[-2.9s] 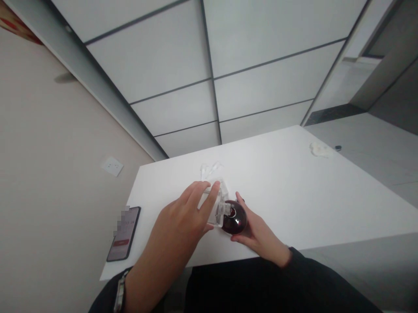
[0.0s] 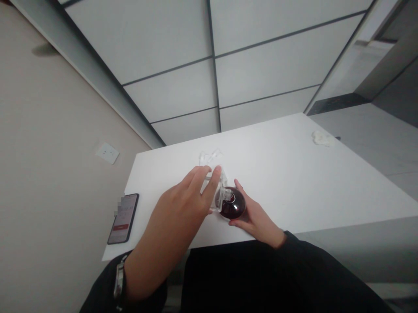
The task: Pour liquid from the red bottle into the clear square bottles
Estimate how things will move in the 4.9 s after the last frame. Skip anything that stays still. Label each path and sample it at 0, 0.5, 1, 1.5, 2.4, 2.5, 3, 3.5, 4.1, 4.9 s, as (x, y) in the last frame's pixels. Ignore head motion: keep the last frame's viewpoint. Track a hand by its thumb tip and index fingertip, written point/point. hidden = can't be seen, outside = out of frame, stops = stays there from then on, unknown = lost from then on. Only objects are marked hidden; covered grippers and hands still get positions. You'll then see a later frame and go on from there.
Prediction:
left hand: (197, 194)/(217, 170) (198, 194)/(216, 170) (199, 205)/(213, 170) (202, 207)/(217, 170) (202, 209)/(219, 171) (202, 209)/(219, 171) (202, 208)/(219, 171) (203, 207)/(219, 170) (201, 195)/(219, 170) (200, 192)/(219, 170)
right hand: (224, 222)/(234, 179) (225, 222)/(234, 180) (225, 223)/(235, 180) (225, 223)/(234, 179) (225, 223)/(236, 179) (225, 223)/(235, 179) (225, 222)/(235, 178) (225, 223)/(235, 179) (225, 223)/(226, 188) (225, 222)/(239, 199)

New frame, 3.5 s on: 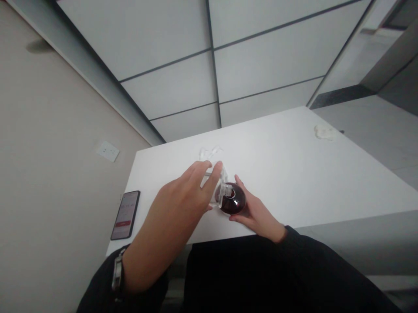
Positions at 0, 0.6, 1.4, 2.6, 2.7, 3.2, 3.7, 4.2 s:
left hand: (203, 203)/(218, 165) (200, 191)/(218, 166) stops
right hand: (225, 219)/(235, 175) (225, 218)/(226, 184) (225, 217)/(239, 195) stops

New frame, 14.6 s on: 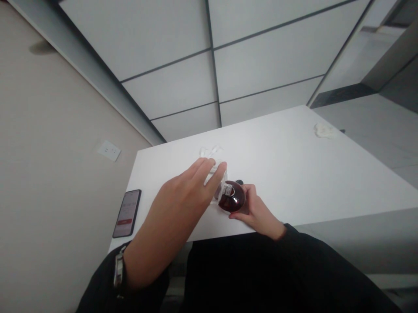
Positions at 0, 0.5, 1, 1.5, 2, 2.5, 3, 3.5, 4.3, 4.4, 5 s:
clear square glass bottle: (216, 184) (216, 185) (217, 185) (217, 184) (218, 184) (217, 184) (217, 184) (217, 185) (214, 187) (212, 187) (207, 189)
left hand: (202, 186)/(222, 167) (203, 187)/(223, 167) (204, 186)/(224, 166) (205, 185)/(225, 165) (207, 185)/(226, 165) (204, 185)/(224, 164) (204, 183)/(223, 165) (205, 183)/(224, 165) (202, 198)/(223, 165) (202, 198)/(221, 166) (206, 203)/(214, 165)

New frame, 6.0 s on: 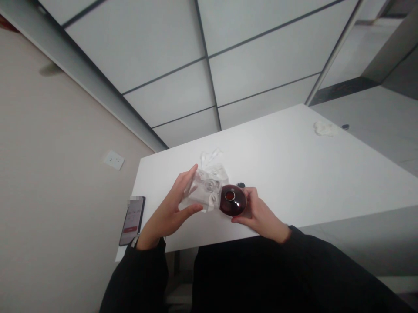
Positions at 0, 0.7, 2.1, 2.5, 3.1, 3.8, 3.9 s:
left hand: (203, 206)/(197, 166) (210, 211)/(209, 175) (207, 209)/(218, 174) (209, 207)/(221, 173) (207, 207)/(222, 173) stops

